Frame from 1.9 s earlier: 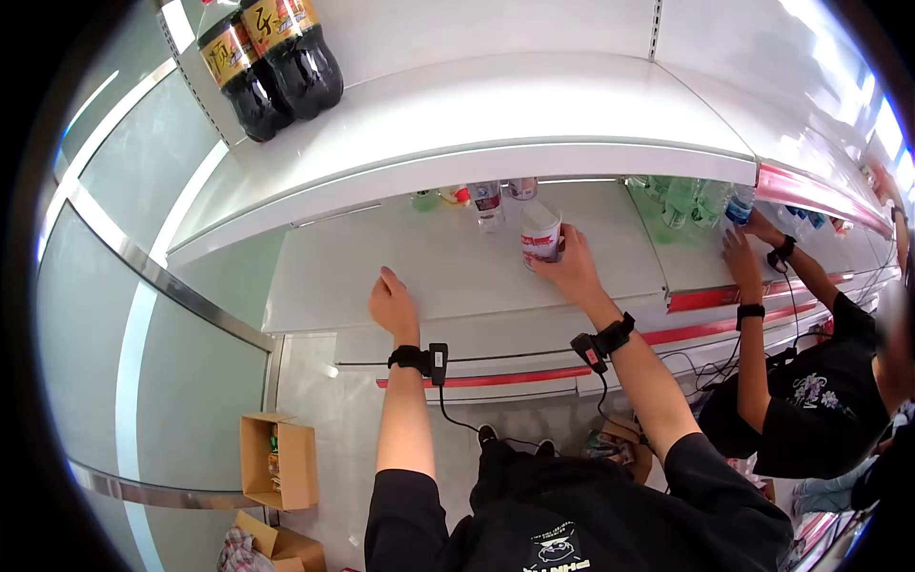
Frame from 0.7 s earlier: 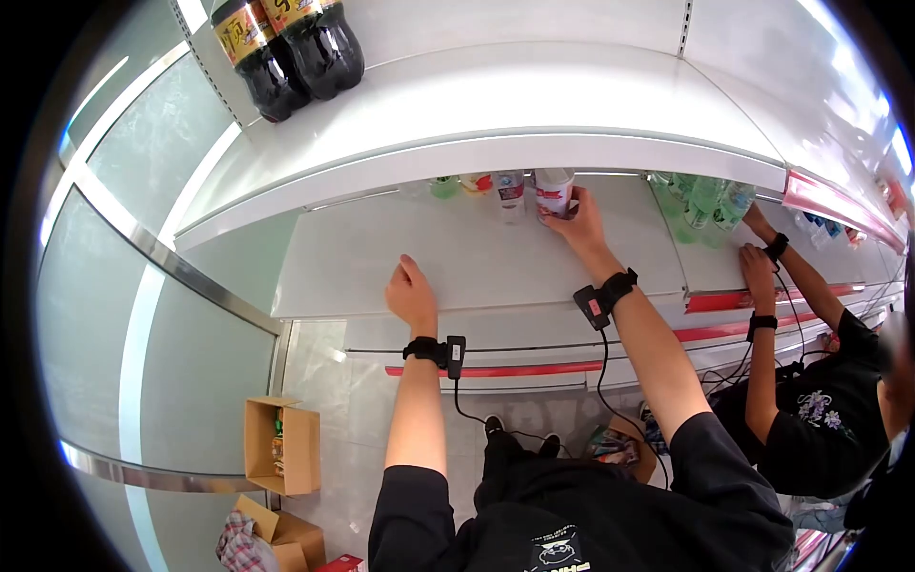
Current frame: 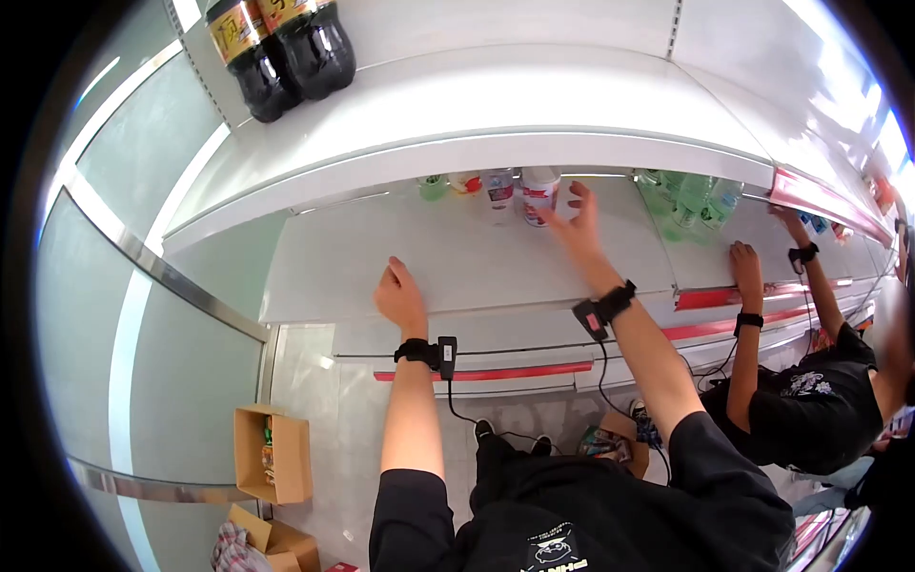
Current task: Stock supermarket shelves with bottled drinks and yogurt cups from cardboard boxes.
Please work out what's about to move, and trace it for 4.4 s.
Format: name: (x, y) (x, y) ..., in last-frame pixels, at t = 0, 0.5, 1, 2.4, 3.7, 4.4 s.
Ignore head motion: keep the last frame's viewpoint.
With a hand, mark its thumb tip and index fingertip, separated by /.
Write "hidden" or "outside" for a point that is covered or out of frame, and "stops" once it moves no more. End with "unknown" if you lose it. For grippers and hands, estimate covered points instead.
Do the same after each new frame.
left hand: (391, 254)/(405, 275) (394, 254)/(407, 277) (392, 254)/(406, 282) (389, 470)/(395, 472) (510, 481)/(504, 487) (499, 472)/(492, 482)
right hand: (538, 210)/(572, 181) (588, 241)/(585, 253) (592, 233)/(585, 250) (634, 514)/(625, 506) (584, 452)/(591, 447) (580, 447)/(586, 440)

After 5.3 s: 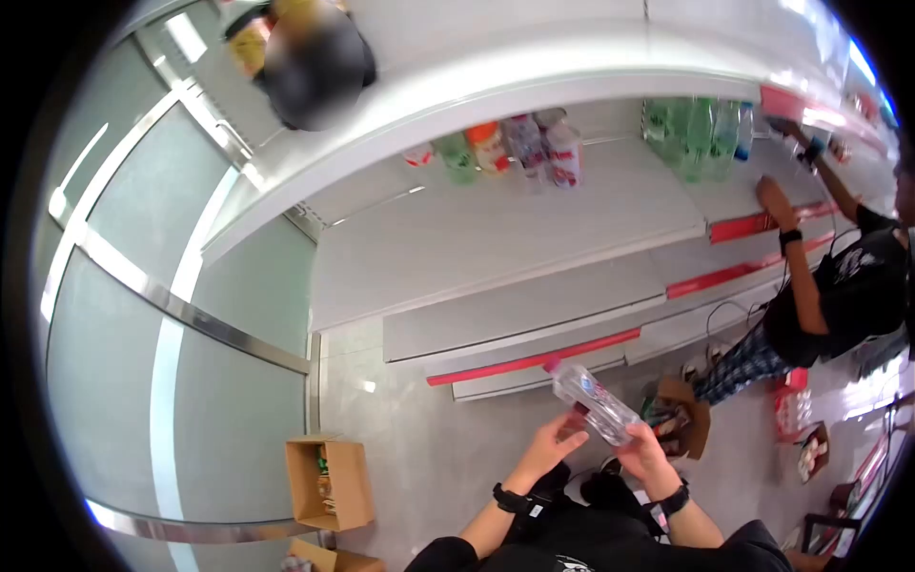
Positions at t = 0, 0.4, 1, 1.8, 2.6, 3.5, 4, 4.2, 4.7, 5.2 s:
clear water bottle with pink cap: (593, 402) (521, 335) (543, 247) (544, 180) (538, 173) stops
left hand: (584, 427)/(582, 408) (529, 364)/(525, 329) (561, 287)/(526, 267) (545, 222)/(528, 195) (533, 208)/(522, 189) (501, 220)/(497, 215) (584, 356)/(584, 323) (545, 399)/(548, 395) (499, 473)/(501, 478) (579, 487)/(583, 490)
right hand: (628, 420)/(611, 401) (581, 370)/(552, 348) (549, 287)/(556, 267) (559, 221)/(559, 190) (550, 208)/(551, 181) (583, 213)/(590, 198) (594, 323)/(565, 338) (636, 393)/(620, 400) (643, 485)/(643, 489) (635, 430)/(638, 435)

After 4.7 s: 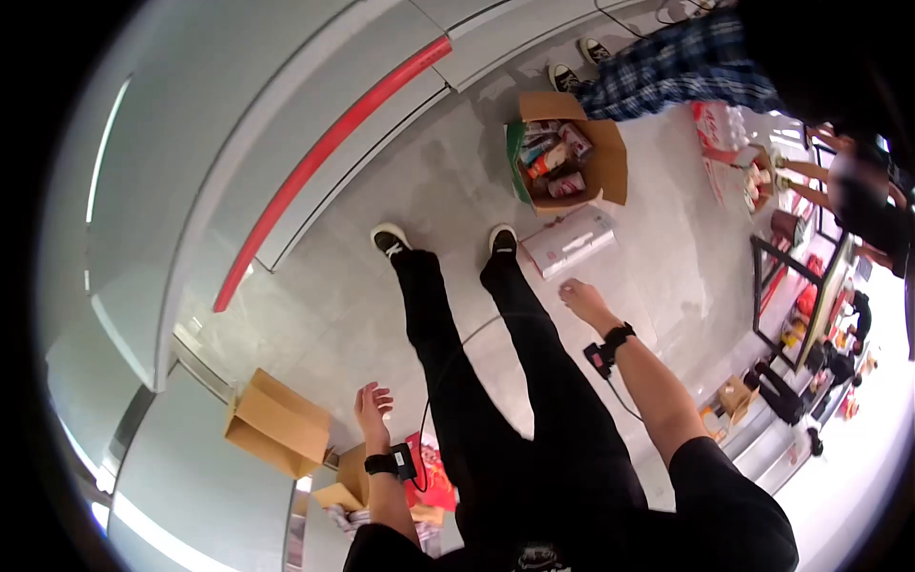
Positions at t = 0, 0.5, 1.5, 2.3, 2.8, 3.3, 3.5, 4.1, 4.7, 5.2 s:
open cardboard box of drinks with green flap: (565, 154) (513, 176) (235, 564) stops
clear water bottle with pink cap: hidden hidden hidden hidden hidden (297, 365) (275, 431) (272, 553) hidden hidden
left hand: (368, 386)/(377, 383) (477, 331)/(485, 328) (410, 395)/(416, 391) (311, 327)/(318, 325) (336, 284)/(323, 287) (301, 372)/(298, 373) (287, 447)/(283, 442) outside/(270, 555) unknown
right hand: (567, 291)/(568, 290) (514, 188)/(522, 193) (367, 382)/(365, 376) (438, 288)/(442, 282) (479, 269)/(483, 262) (365, 342)/(370, 332) (310, 435)/(311, 421) outside/(255, 546) unknown

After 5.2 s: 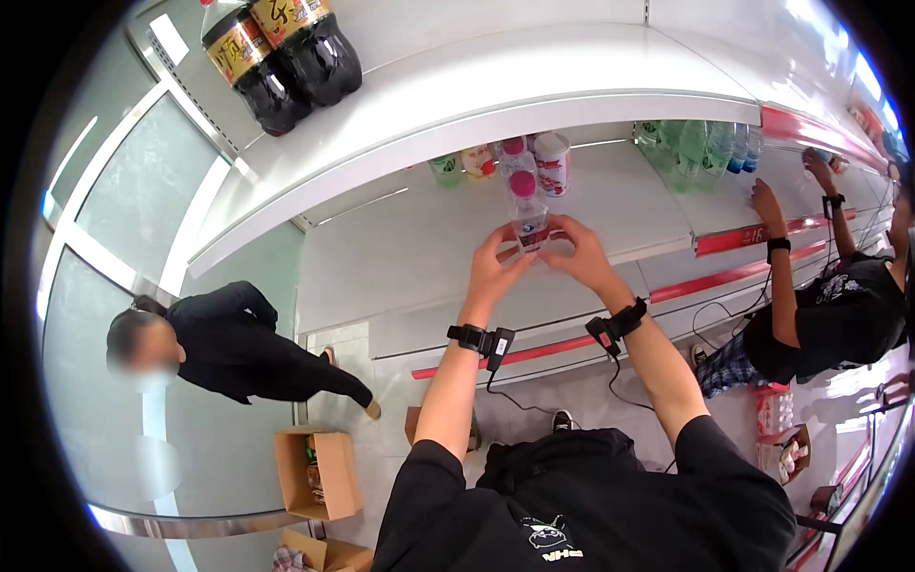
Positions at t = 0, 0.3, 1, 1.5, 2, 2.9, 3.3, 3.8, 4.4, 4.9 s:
left hand: (534, 250)/(519, 220) (532, 248)/(519, 222) (530, 254)/(515, 219) (531, 255)/(514, 220) (532, 256)/(514, 220) (515, 245)/(503, 224) (476, 265)/(485, 285) (470, 539)/(479, 537) (438, 449)/(443, 450) (425, 529)/(436, 525)
right hand: (542, 251)/(542, 213) (542, 250)/(543, 215) (542, 249)/(543, 217) (542, 249)/(544, 217) (542, 251)/(543, 218) (541, 243)/(546, 214) (578, 225)/(575, 231) (641, 424)/(644, 421) (568, 363)/(568, 367) (580, 427)/(581, 432)

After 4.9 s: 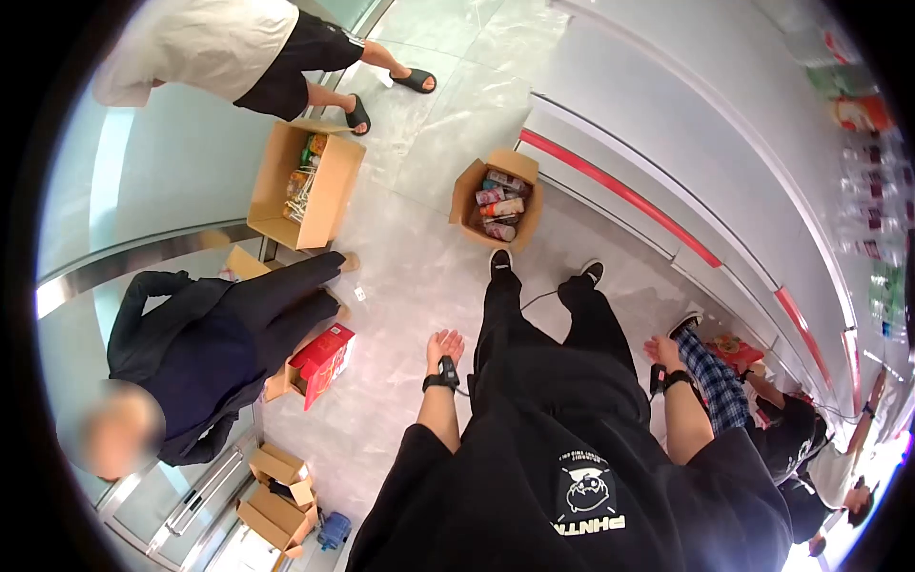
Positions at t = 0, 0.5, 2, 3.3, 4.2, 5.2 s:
white can with red label: (499, 230) (499, 230) (510, 225) (843, 348) (873, 281) (875, 249)
left hand: (433, 327)/(445, 325) (439, 260)/(443, 263) (508, 229)/(514, 218) (825, 350)/(821, 309) (857, 289)/(868, 259) (851, 184)/(830, 189)
right hand: (654, 325)/(647, 328) (587, 307)/(587, 303) (587, 286)/(586, 279) (833, 357)/(846, 335) (860, 287)/(873, 268) (861, 251)/(878, 242)

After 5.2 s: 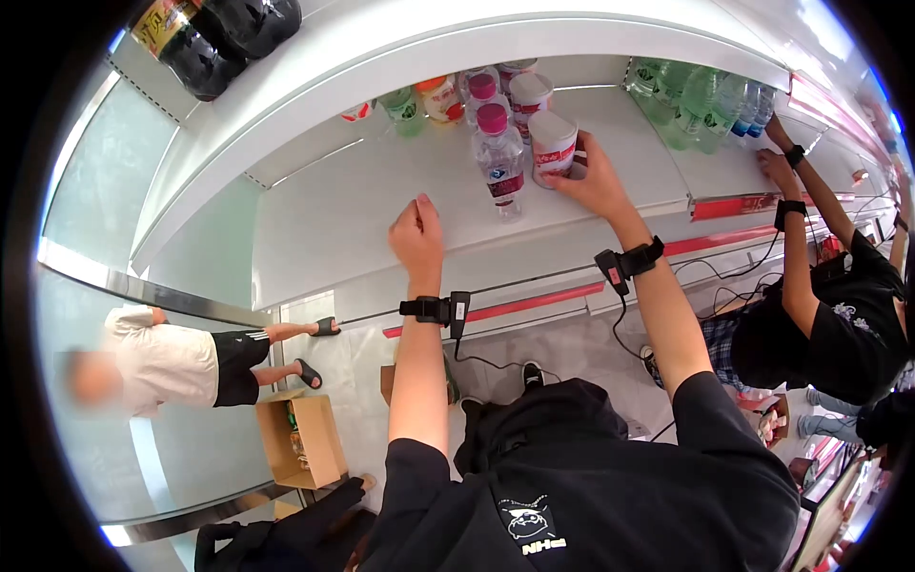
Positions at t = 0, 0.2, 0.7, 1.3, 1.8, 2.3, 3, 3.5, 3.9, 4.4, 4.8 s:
left hand: (423, 192)/(431, 216) (423, 192)/(432, 216) (421, 193)/(430, 213) (527, 331)/(523, 298) (519, 362)/(535, 320) (473, 312)/(498, 301) (462, 482)/(469, 480) (416, 396)/(422, 396) (424, 387)/(426, 390) stops
right hand: (547, 174)/(568, 129) (547, 173)/(570, 129) (576, 154)/(591, 131) (574, 275)/(519, 273) (524, 312)/(506, 301) (481, 333)/(470, 306) (609, 371)/(612, 374) (513, 383)/(516, 381) (568, 397)/(572, 397) (562, 414)/(566, 415) (536, 407)/(540, 408)

